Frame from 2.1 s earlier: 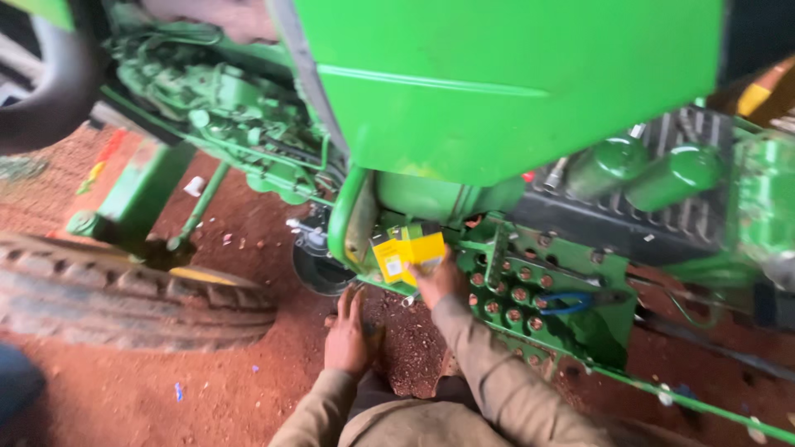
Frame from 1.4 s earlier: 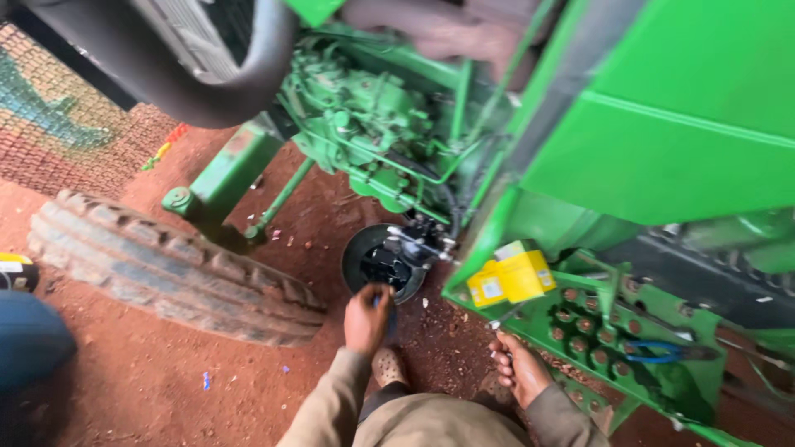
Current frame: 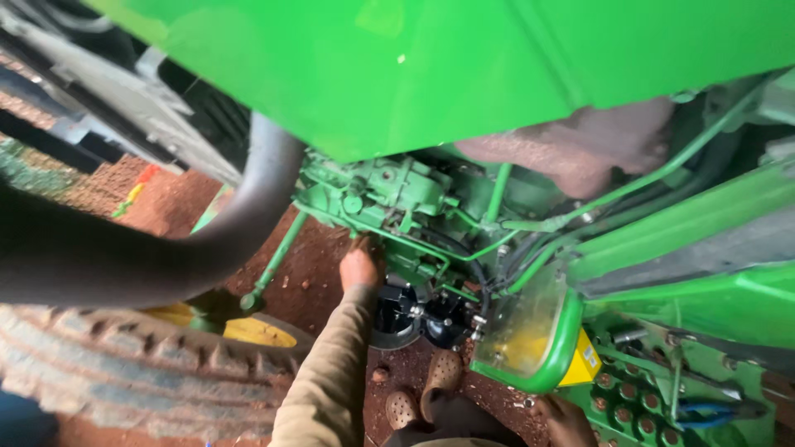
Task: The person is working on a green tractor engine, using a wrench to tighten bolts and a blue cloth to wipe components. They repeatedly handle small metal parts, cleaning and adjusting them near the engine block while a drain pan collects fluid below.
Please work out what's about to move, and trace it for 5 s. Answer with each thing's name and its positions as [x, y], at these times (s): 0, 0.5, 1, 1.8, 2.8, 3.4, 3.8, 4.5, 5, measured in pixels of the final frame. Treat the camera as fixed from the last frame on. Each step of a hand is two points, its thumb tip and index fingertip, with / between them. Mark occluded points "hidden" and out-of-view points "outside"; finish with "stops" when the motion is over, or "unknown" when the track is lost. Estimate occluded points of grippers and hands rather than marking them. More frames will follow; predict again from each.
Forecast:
long green-headed bolt: [355, 235] [357, 235] [354, 229] [357, 230] [363, 395] outside outside [235, 418] [233, 408]
left hand: [377, 247]/[375, 237] [381, 244]/[376, 236] [382, 241]/[373, 233] [381, 237]/[378, 235] [359, 394]/[368, 376] outside outside [240, 428]/[253, 408] [231, 419]/[242, 401]
right hand: [535, 390]/[529, 401] [527, 385]/[530, 380] [532, 385]/[534, 387] [537, 386]/[536, 385] [386, 423]/[395, 398] outside/[393, 446] [419, 421]/[412, 424] [277, 425]/[282, 407] [270, 406]/[268, 394]

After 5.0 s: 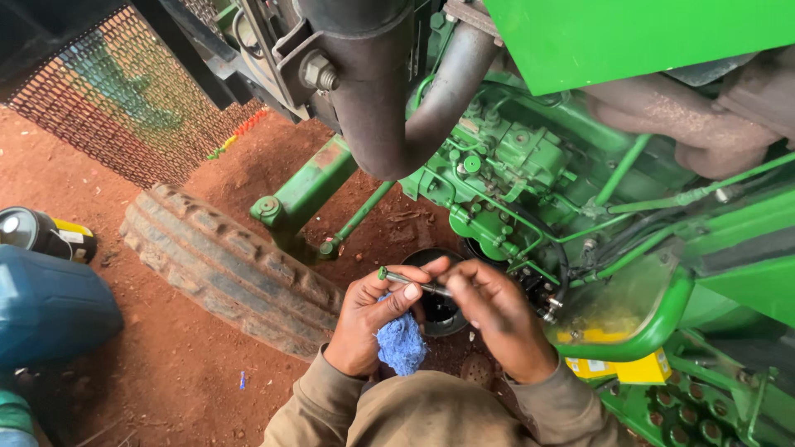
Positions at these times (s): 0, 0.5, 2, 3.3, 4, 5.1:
blue cloth: [400, 343] [417, 318] [520, 387] [491, 390] [492, 379] [479, 369]
long green-headed bolt: [414, 282] [418, 263] [564, 327] [512, 315] [498, 308] [483, 301]
left hand: [415, 288]/[424, 278] [416, 266]/[421, 258] [555, 350]/[540, 350] [529, 338]/[531, 305] [528, 315]/[522, 316] [504, 317]/[510, 321]
right hand: [450, 287]/[442, 281] [475, 283]/[471, 277] [606, 304]/[596, 304] [571, 290]/[561, 294] [548, 305]/[542, 289] [530, 322]/[531, 315]

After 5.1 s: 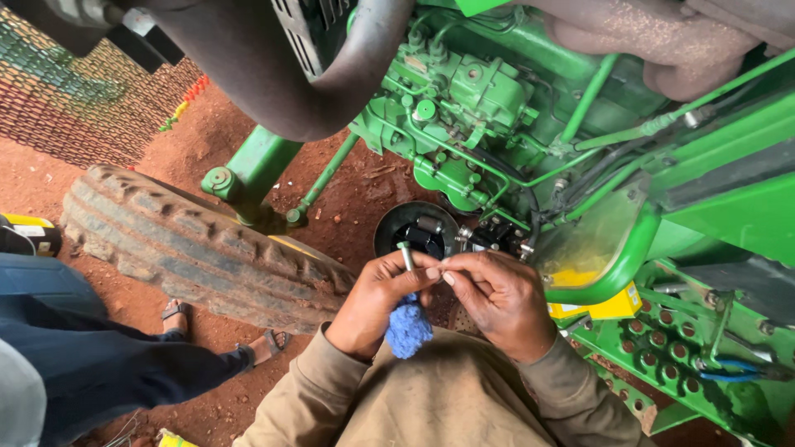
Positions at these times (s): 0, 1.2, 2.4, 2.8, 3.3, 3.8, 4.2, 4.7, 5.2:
blue cloth: [407, 328] [413, 316] [411, 316] [409, 316] [425, 313] stops
long green-headed bolt: [409, 258] [394, 267] [425, 259] [426, 259] [440, 263] [445, 262] stops
left hand: [430, 272]/[439, 275] [422, 254]/[427, 256] [400, 249]/[401, 253] [401, 247]/[402, 252] [414, 254]/[409, 247] [417, 254]/[412, 248] [419, 256]/[413, 251] [426, 252]/[429, 259] [419, 251]/[423, 254]
right hand: [456, 274]/[456, 266] [431, 294]/[420, 294] [476, 255]/[464, 245] [476, 259]/[463, 248] [479, 247]/[462, 219] [478, 244]/[457, 217] [481, 243]/[458, 221] [474, 249]/[450, 240] [463, 252]/[444, 249]

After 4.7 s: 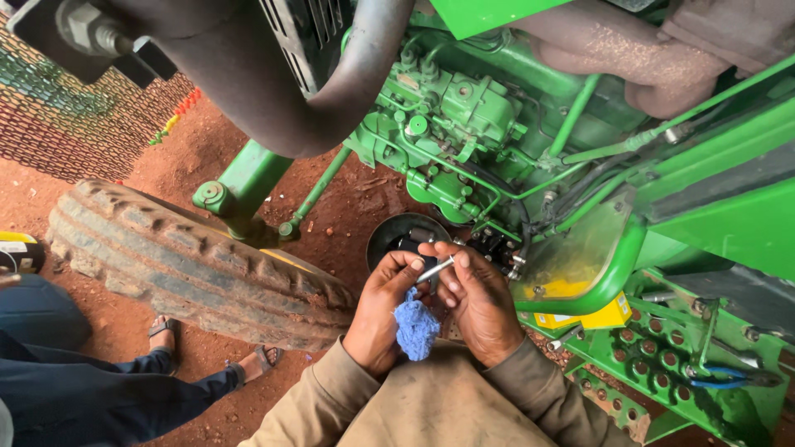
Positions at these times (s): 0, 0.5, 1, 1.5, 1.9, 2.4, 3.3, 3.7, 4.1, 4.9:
blue cloth: [416, 328] [418, 324] [410, 335] [379, 344] [382, 345] [395, 347] [397, 340] hidden hidden [401, 338]
long green-headed bolt: [436, 268] [439, 266] [437, 318] [450, 323] [445, 316] [426, 294] [429, 296] [436, 295] [432, 291] [423, 283]
left hand: [418, 261]/[421, 267] [411, 259]/[415, 262] [425, 278]/[431, 276] [416, 305]/[418, 303] [417, 305]/[420, 297] [427, 309]/[430, 298] [426, 310]/[427, 293] [437, 307]/[430, 288] [444, 308]/[439, 291] [418, 286]/[420, 280]
right hand: [465, 257]/[441, 248] [454, 260]/[436, 257] [439, 287]/[431, 304] [442, 296]/[434, 319] [447, 301]/[431, 321] [453, 300]/[454, 327] [455, 294]/[453, 307] [450, 290]/[452, 301] [446, 284]/[453, 286] [429, 305]/[439, 304]

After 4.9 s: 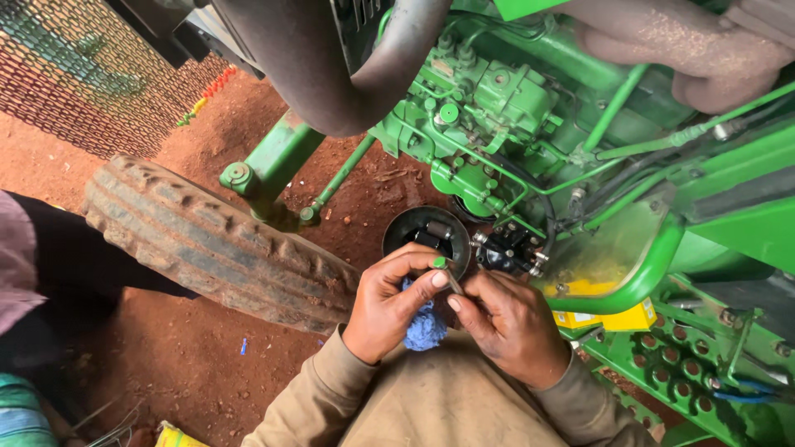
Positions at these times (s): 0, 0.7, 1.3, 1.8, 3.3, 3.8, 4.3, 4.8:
blue cloth: [424, 328] [426, 329] [444, 315] [440, 322] [364, 362] [378, 339] [390, 319] [445, 316]
long green-headed bolt: [448, 274] [448, 266] [465, 253] [451, 259] hidden hidden hidden hidden
small round metal cap: hidden [141, 337] [141, 337] [141, 337] [164, 406] [434, 403] [612, 401] [647, 370]
left hand: [443, 277]/[446, 271] [443, 271]/[455, 265] [457, 259]/[459, 251] [450, 266]/[452, 261] [344, 319]/[349, 316] [392, 289]/[393, 288] [416, 289]/[414, 289] [468, 288]/[471, 293]
right hand: [454, 297]/[463, 297] [467, 293]/[477, 300] [527, 265]/[519, 241] [509, 272]/[502, 261] [231, 363]/[226, 351] [248, 318]/[235, 294] [581, 379]/[584, 385] [627, 355]/[632, 361]

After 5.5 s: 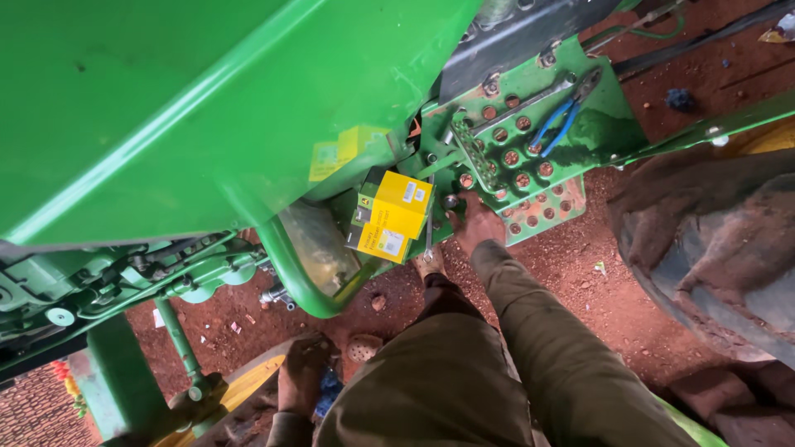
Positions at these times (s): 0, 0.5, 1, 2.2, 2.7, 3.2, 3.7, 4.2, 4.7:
blue cloth: [329, 390] [326, 397] [316, 392] outside outside outside outside [274, 431] [275, 426]
long green-headed bolt: hidden hidden [301, 344] [231, 416] [230, 412] [234, 402] [246, 397] [267, 375] [255, 374]
left hand: [319, 349]/[320, 342] [319, 357]/[315, 349] [306, 349]/[305, 343] [215, 428]/[214, 399] [210, 427]/[209, 397] [214, 418]/[207, 392] [228, 413]/[221, 392] [250, 384]/[246, 362] [239, 385]/[238, 356]
right hand: [451, 215]/[463, 197] [450, 196]/[456, 190] [469, 205]/[472, 214] [254, 422]/[265, 417] [256, 420]/[272, 414] [262, 413]/[277, 409] [273, 408]/[288, 403] [292, 388]/[307, 383] [275, 392]/[294, 381]

